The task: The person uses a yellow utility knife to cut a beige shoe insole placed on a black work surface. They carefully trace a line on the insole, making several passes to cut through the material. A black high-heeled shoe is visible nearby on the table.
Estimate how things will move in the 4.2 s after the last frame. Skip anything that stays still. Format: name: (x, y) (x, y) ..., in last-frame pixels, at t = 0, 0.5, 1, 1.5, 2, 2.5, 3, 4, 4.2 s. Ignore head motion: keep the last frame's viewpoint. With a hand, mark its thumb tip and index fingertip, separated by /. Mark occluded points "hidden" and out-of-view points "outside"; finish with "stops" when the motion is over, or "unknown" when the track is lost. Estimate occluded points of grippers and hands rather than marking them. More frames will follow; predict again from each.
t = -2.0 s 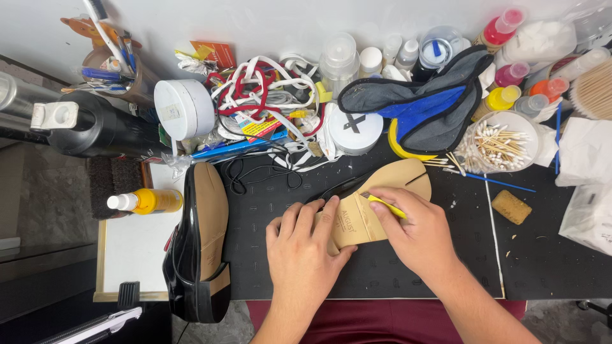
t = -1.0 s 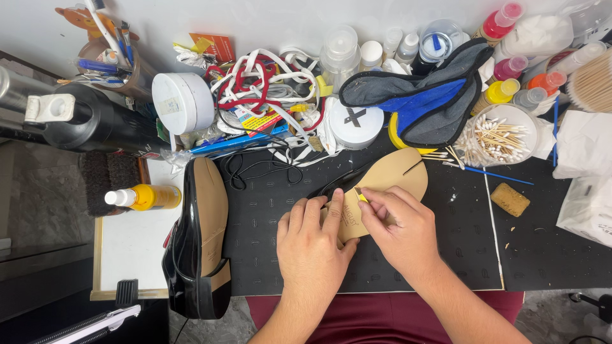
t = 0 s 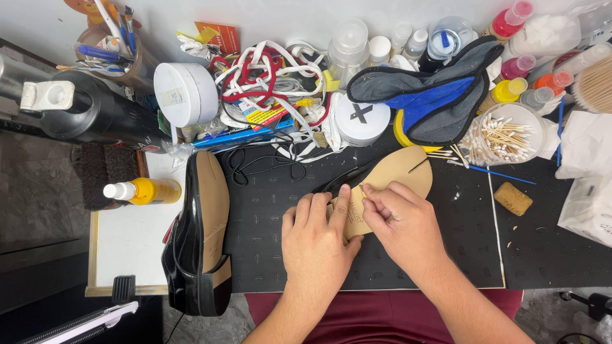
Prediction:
yellow utility knife: (368, 196) (368, 198) (368, 200) (369, 203) (370, 208) (372, 211) (373, 214) (375, 220) (375, 221)
right hand: (364, 204)/(364, 190) (365, 208)/(365, 194) (366, 211)/(365, 197) (368, 213)/(369, 204) (369, 220)/(369, 207) (370, 223)/(373, 214) (371, 226)/(370, 212) (373, 232)/(375, 224) (374, 232)/(375, 224)

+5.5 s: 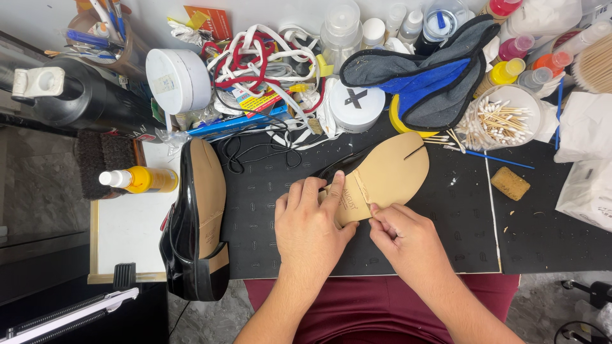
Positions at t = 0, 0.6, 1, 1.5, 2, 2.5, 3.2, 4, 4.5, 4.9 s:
black shoe with beige sole: (361, 186) (360, 187) (360, 188) (360, 187) (361, 197) stops
yellow utility knife: (374, 214) (374, 216) (378, 223) (381, 236) (374, 188) stops
right hand: (372, 226)/(372, 214) (372, 228)/(375, 219) (375, 234)/(377, 227) (380, 245)/(378, 231) (374, 194)/(370, 178) (373, 192)/(366, 177) (375, 196)/(368, 185) (378, 194)/(369, 178) (375, 196)/(366, 183) (377, 198)/(368, 188)

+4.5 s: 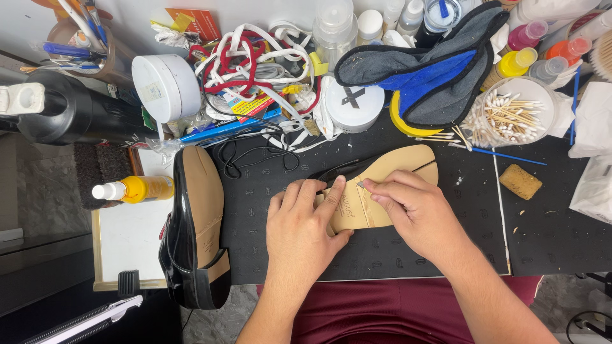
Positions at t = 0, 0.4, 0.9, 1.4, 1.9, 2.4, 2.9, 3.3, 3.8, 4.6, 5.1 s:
black shoe with beige sole: (361, 201) (360, 201) (361, 200) (363, 194) (357, 194) (369, 190) (366, 189) (365, 188) (356, 192) stops
yellow utility knife: (371, 190) (373, 193) (374, 196) (389, 180) (375, 187) (392, 173) (389, 170) (387, 171) (381, 193) (371, 188) (370, 188)
left hand: (348, 235)/(342, 179) (349, 237)/(343, 179) (348, 235)/(342, 179) (377, 222)/(355, 174) (360, 232)/(343, 172) (361, 194)/(357, 186) (361, 199)/(356, 184) (367, 210)/(360, 203) (354, 228)/(336, 168) stops
right hand: (375, 197)/(365, 184) (377, 200)/(367, 189) (378, 203)/(370, 193) (393, 190)/(389, 165) (378, 194)/(369, 178) (398, 181)/(395, 161) (394, 181)/(392, 161) (393, 182)/(391, 163) (379, 195)/(369, 177) (372, 192)/(364, 180) (373, 194)/(365, 184)

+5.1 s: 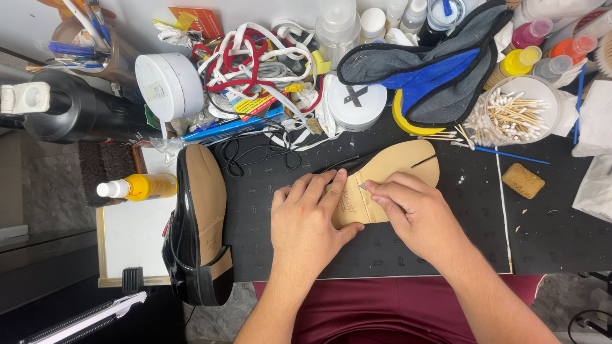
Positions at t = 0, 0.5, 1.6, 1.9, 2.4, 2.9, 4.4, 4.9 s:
yellow utility knife: (373, 192) (374, 195) (377, 200) (377, 201) (384, 205) (377, 193) stops
right hand: (375, 198)/(368, 187) (377, 202)/(369, 193) (379, 207)/(372, 200) (379, 209)/(372, 200) (385, 209)/(375, 200) (377, 196)/(369, 181) (377, 202)/(370, 192) (377, 204)/(372, 197)

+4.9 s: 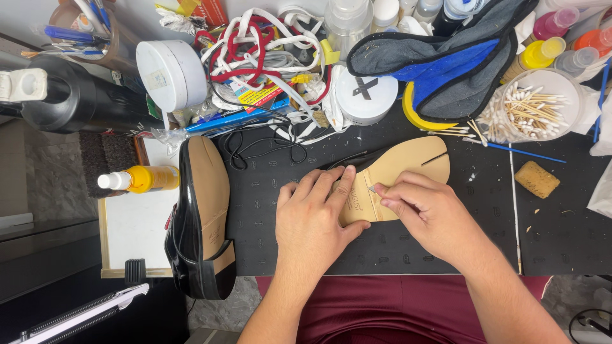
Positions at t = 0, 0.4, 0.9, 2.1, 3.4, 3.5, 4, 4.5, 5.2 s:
black shoe with beige sole: (366, 192) (366, 191) (367, 191) (382, 184) (373, 192) (370, 191) (363, 183) stops
yellow utility knife: (382, 195) (385, 198) (387, 201) (401, 173) (400, 177) (395, 182) (390, 194) (387, 192) (380, 189)
left hand: (364, 231)/(350, 167) (364, 231)/(350, 168) (363, 230)/(350, 168) (378, 201)/(373, 184) (377, 234)/(348, 181) (363, 233)/(355, 170) (347, 214)/(341, 159) stops
right hand: (385, 202)/(380, 195) (386, 206)/(379, 196) (387, 209)/(381, 198) (405, 182)/(401, 162) (405, 185)/(400, 166) (400, 189)/(392, 172) (387, 195)/(376, 181) (382, 193)/(373, 176) (382, 191)/(371, 176)

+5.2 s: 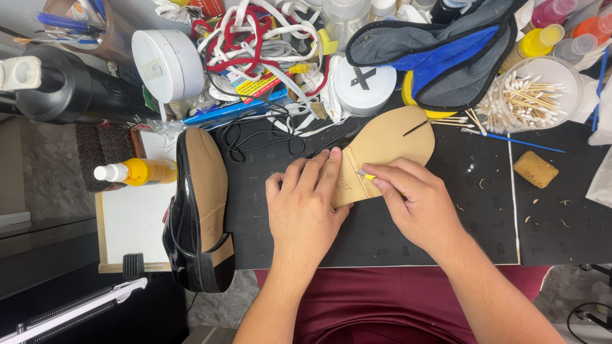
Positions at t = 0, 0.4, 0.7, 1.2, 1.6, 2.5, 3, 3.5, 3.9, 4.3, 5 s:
yellow utility knife: (375, 180) (380, 186) (378, 186) (376, 188) (377, 191) (379, 195) (380, 197) (381, 199) (384, 201) (389, 204) (393, 173)
left hand: (343, 206)/(335, 150) (344, 208)/(335, 150) (344, 208)/(336, 151) (344, 210)/(339, 152) (344, 208)/(338, 151) (344, 207)/(339, 151) (343, 209)/(338, 151) (343, 208)/(338, 151) (344, 208)/(339, 151) (345, 209)/(340, 150) (361, 205)/(349, 165)
right hand: (377, 181)/(365, 167) (373, 186)/(365, 175) (374, 190)/(365, 178) (375, 194)/(367, 181) (376, 197)/(366, 184) (378, 201)/(370, 189) (379, 204)/(369, 191) (381, 205)/(371, 193) (384, 207)/(374, 194) (389, 210)/(377, 196) (384, 175)/(381, 167)

